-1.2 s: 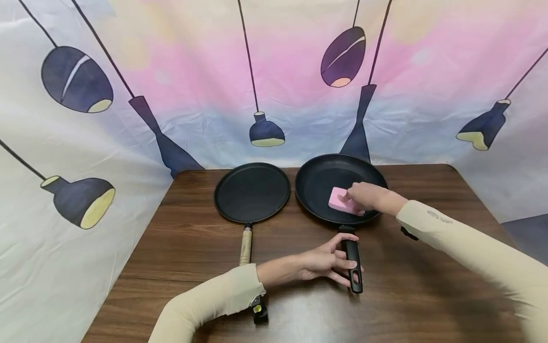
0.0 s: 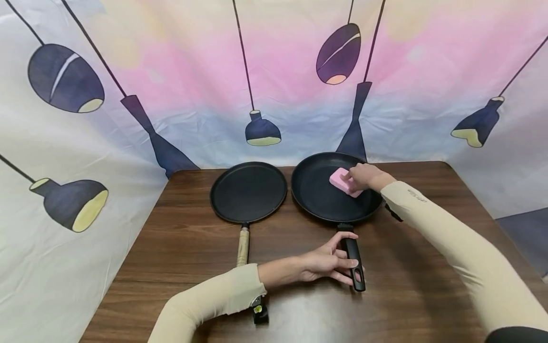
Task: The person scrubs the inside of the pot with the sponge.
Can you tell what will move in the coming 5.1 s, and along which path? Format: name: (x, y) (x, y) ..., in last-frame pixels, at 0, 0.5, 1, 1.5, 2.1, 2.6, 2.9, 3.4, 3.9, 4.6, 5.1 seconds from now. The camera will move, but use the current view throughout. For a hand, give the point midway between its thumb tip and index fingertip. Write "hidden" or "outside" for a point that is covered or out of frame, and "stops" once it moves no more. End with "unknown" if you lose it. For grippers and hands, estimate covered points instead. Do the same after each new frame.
pink sponge: (346, 182) (336, 202) (328, 209) (357, 188) (338, 171) (342, 197) (345, 200) (343, 174) (340, 182) (334, 207) (344, 190)
right hand: (340, 185) (330, 207) (327, 213) (353, 191) (334, 175) (338, 199) (342, 204) (341, 179) (336, 185) (334, 211) (343, 195)

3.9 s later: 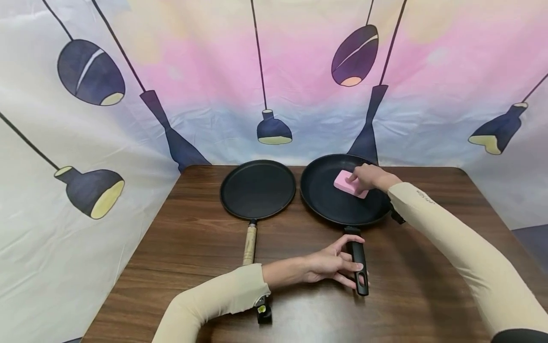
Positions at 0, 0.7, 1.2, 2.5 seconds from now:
pink sponge: (350, 184) (343, 208) (354, 193) (427, 191)
right hand: (346, 187) (342, 213) (352, 198) (425, 191)

